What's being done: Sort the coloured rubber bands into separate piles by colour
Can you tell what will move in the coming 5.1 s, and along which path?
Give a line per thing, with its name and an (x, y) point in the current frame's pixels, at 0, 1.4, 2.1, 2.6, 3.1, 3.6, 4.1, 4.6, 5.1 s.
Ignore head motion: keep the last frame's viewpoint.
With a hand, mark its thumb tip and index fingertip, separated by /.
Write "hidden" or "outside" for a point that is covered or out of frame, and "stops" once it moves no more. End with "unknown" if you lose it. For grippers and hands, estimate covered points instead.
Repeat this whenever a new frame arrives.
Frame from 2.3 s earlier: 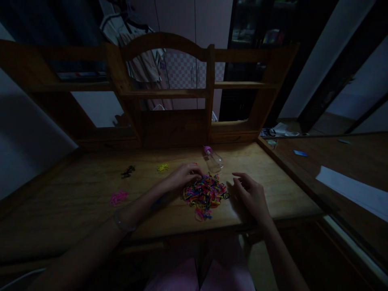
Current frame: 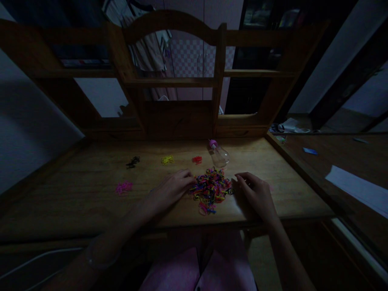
left hand: (192, 185)/(198, 187) (120, 183)/(125, 177) (203, 208)/(205, 211) (139, 194)/(143, 194) (127, 192)/(126, 191) (190, 204)/(189, 215) (190, 207)/(190, 216) stops
right hand: (240, 178)/(236, 178) (239, 178)/(236, 178) (240, 178)/(236, 179) (240, 178)/(236, 179) (241, 177)/(237, 176) (217, 187)/(213, 183) (213, 183)/(210, 182) (216, 182)/(216, 172) (210, 168)/(209, 166)

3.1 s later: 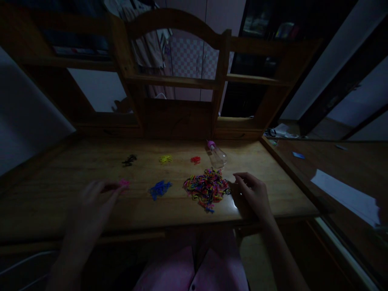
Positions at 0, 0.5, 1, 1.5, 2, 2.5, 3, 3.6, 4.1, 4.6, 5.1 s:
red rubber band: hidden hidden hidden hidden (211, 168) (205, 161) stops
left hand: (125, 190)/(123, 190) (190, 203)/(188, 214) (190, 206)/(189, 215) stops
right hand: (239, 178)/(234, 177) (216, 186)/(213, 183) (211, 183)/(209, 182) (216, 182)/(215, 172) (210, 169)/(209, 167) (215, 158)/(212, 156) (216, 175)/(212, 175) (221, 173)/(218, 169) (223, 172)/(225, 172) (222, 179)/(223, 180) (223, 178)/(221, 178)

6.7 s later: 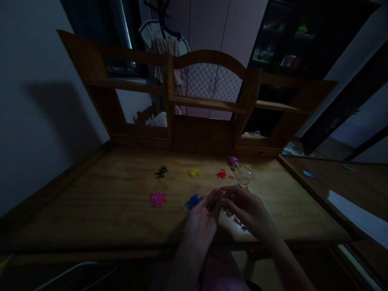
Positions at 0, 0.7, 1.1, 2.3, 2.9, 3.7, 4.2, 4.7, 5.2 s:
right hand: (225, 201)/(222, 193) (274, 202)/(270, 201) (274, 202)/(269, 202) (278, 203)/(270, 201) (276, 202)/(270, 203) (275, 202)/(268, 202) (240, 204)/(234, 204) (248, 201)/(245, 201) (258, 201)/(252, 197)

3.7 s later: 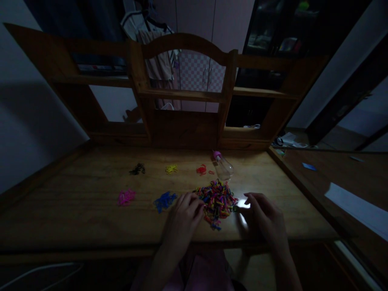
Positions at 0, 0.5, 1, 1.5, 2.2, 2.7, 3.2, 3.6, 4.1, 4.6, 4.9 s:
bunch of black rubber bands: hidden hidden hidden hidden hidden hidden hidden (215, 195) (212, 201) (209, 209) (201, 208)
left hand: (201, 205)/(205, 205) (198, 203)/(200, 201) (196, 203)/(196, 204) (194, 201)/(197, 202) (193, 201)/(195, 204) (194, 201)/(196, 205) (197, 195)/(200, 193) (212, 199)/(215, 196) (200, 197)/(201, 196) (209, 200)/(218, 200) (200, 211)/(214, 204)
right hand: (248, 198)/(244, 197) (213, 201)/(206, 200) (219, 197)/(215, 198) (229, 197)/(225, 193) (220, 200)/(215, 198) (225, 195)/(220, 192) (225, 192)/(224, 190) (221, 196)/(219, 193) (228, 193)/(225, 191) (217, 209)/(211, 204) (243, 201)/(240, 192)

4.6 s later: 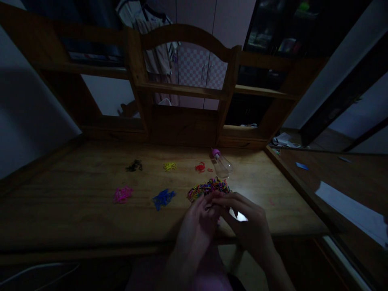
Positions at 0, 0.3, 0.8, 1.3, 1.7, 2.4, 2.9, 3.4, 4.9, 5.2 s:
bunch of black rubber bands: (209, 207) (201, 206) (195, 206) (204, 206) (211, 209) (217, 217) (210, 211) (207, 212) hidden hidden
left hand: (209, 199)/(218, 198) (199, 209)/(214, 202) (194, 203)/(197, 191) (204, 198)/(211, 189) (210, 200)/(219, 192) (220, 207)/(229, 200) (209, 201)/(221, 193) (205, 212)/(211, 196) (199, 205)/(205, 205) (203, 205)/(204, 207)
right hand: (218, 207)/(212, 202) (242, 199)/(239, 191) (239, 206)/(237, 206) (245, 202)/(243, 197) (242, 201)/(240, 199) (237, 203)/(233, 196) (243, 200)/(240, 195) (238, 209)/(228, 195) (246, 201)/(241, 196) (246, 201)/(241, 196)

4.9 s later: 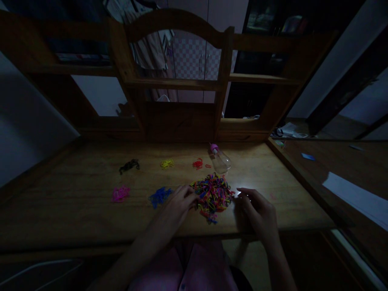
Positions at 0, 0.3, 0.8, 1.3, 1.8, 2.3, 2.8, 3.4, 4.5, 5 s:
black rubber band: hidden hidden hidden hidden (191, 180) (137, 165) hidden hidden hidden hidden
black rubber band: hidden hidden hidden hidden hidden hidden hidden (219, 179) (193, 176) (195, 178)
left hand: (195, 203)/(202, 202) (199, 202)/(200, 204) (209, 194)/(207, 197) (213, 191)/(213, 194) (188, 177)/(187, 180) (134, 161)/(134, 163) (203, 185)/(205, 186) (219, 184)/(219, 184) (191, 174)/(193, 174) (194, 180)/(194, 180)
right hand: (245, 196)/(239, 191) (245, 196)/(239, 191) (245, 197)/(239, 192) (244, 196)/(238, 192) (244, 196)/(239, 192) (243, 196)/(238, 192) (243, 197)/(238, 192) (241, 194)/(235, 190) (228, 183)/(225, 179) (221, 185)/(222, 186)

